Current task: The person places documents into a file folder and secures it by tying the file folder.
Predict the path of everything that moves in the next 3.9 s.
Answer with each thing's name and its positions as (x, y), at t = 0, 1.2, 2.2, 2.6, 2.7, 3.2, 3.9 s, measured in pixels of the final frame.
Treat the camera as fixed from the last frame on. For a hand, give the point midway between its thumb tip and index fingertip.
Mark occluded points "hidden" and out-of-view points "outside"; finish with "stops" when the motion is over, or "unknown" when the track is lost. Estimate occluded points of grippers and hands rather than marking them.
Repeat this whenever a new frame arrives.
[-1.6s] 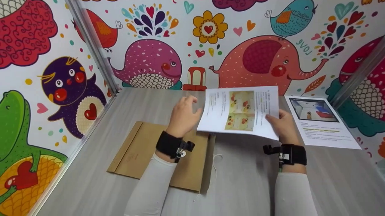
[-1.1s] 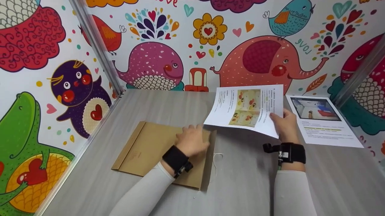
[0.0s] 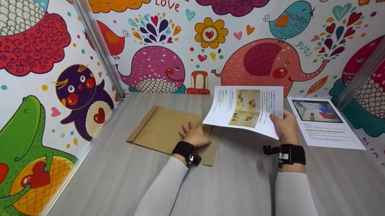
brown string-tie file folder: (173, 133) (163, 126) (162, 123) (164, 124) (166, 125) (171, 126) (180, 130)
printed sheet with yellow picture: (246, 109) (238, 122) (227, 117) (213, 121) (210, 123) (204, 126) (215, 128)
left hand: (205, 136) (194, 125) (189, 114) (194, 116) (196, 117) (200, 118) (210, 122)
right hand: (272, 114) (264, 123) (251, 119) (238, 119) (234, 120) (228, 125) (222, 130)

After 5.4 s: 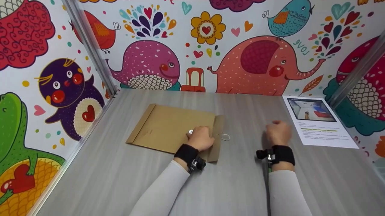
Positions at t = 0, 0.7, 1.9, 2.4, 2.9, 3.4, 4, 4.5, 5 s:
printed sheet with dark-framed photo: (317, 121) (309, 124) (268, 126) (261, 129) (258, 128) (264, 130) (232, 134) (227, 138) (231, 127)
left hand: (211, 141) (207, 129) (248, 142) (250, 142) (246, 140) (245, 130) (206, 127) (203, 130) (189, 110)
right hand: (269, 127) (277, 136) (287, 136) (274, 136) (270, 135) (279, 120) (266, 113) (253, 125) (259, 122)

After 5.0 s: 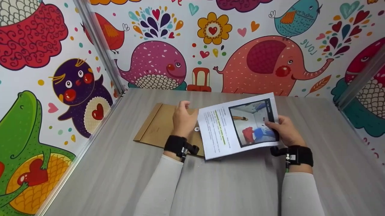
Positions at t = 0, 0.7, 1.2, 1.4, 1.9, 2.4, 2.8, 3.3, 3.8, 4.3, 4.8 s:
brown string-tie file folder: (180, 129) (180, 129) (178, 127) (176, 126) (175, 123) stops
printed sheet with dark-framed photo: (237, 127) (258, 107) (261, 103) (255, 108) (249, 117) (242, 115) (239, 115) (238, 115) (239, 116) (239, 113) (236, 113)
left hand: (195, 109) (214, 137) (210, 127) (207, 120) (204, 117) (203, 115) stops
right hand: (264, 122) (281, 117) (286, 113) (285, 114) (280, 117) (273, 115) (269, 117) (269, 113) stops

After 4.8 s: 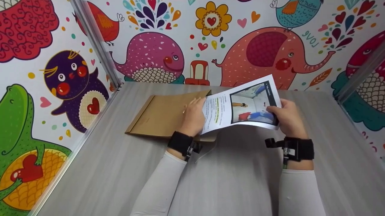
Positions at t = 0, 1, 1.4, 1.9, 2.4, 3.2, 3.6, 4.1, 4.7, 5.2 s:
brown string-tie file folder: (170, 116) (171, 116) (173, 117) (182, 120) (176, 118) (180, 124) (184, 126) (187, 126) (191, 131) (192, 131)
printed sheet with dark-framed photo: (235, 107) (208, 116) (209, 117) hidden hidden hidden hidden hidden hidden hidden
left hand: (202, 106) (202, 105) (205, 106) (213, 110) (205, 106) (216, 119) (219, 134) (217, 143) (221, 134) (223, 143)
right hand: (267, 105) (231, 115) (227, 117) (211, 123) (232, 111) (230, 130) (238, 131) (229, 126) (227, 128) (224, 132)

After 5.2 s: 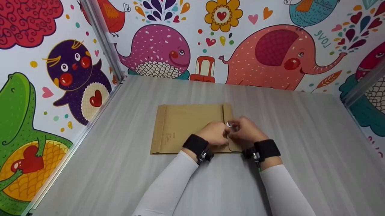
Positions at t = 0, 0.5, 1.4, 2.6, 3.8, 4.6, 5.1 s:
left hand: (228, 142) (224, 142) (225, 136) (215, 139) (201, 141) stops
right hand: (228, 131) (232, 137) (231, 138) (230, 138) (228, 135) (237, 151) (237, 152)

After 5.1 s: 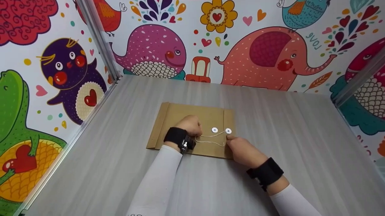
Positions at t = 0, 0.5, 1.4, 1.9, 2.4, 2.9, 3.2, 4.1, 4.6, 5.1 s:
brown string-tie file folder: (192, 130) (192, 130) (178, 148) (171, 151) (172, 150) (187, 151) (191, 151) stops
left hand: (198, 138) (196, 138) (189, 126) (216, 131) (224, 143) (210, 129) (216, 135) (220, 138) stops
right hand: (232, 150) (229, 146) (220, 162) (216, 173) (217, 174) (233, 167) (234, 160) (234, 147) (245, 147) (250, 142)

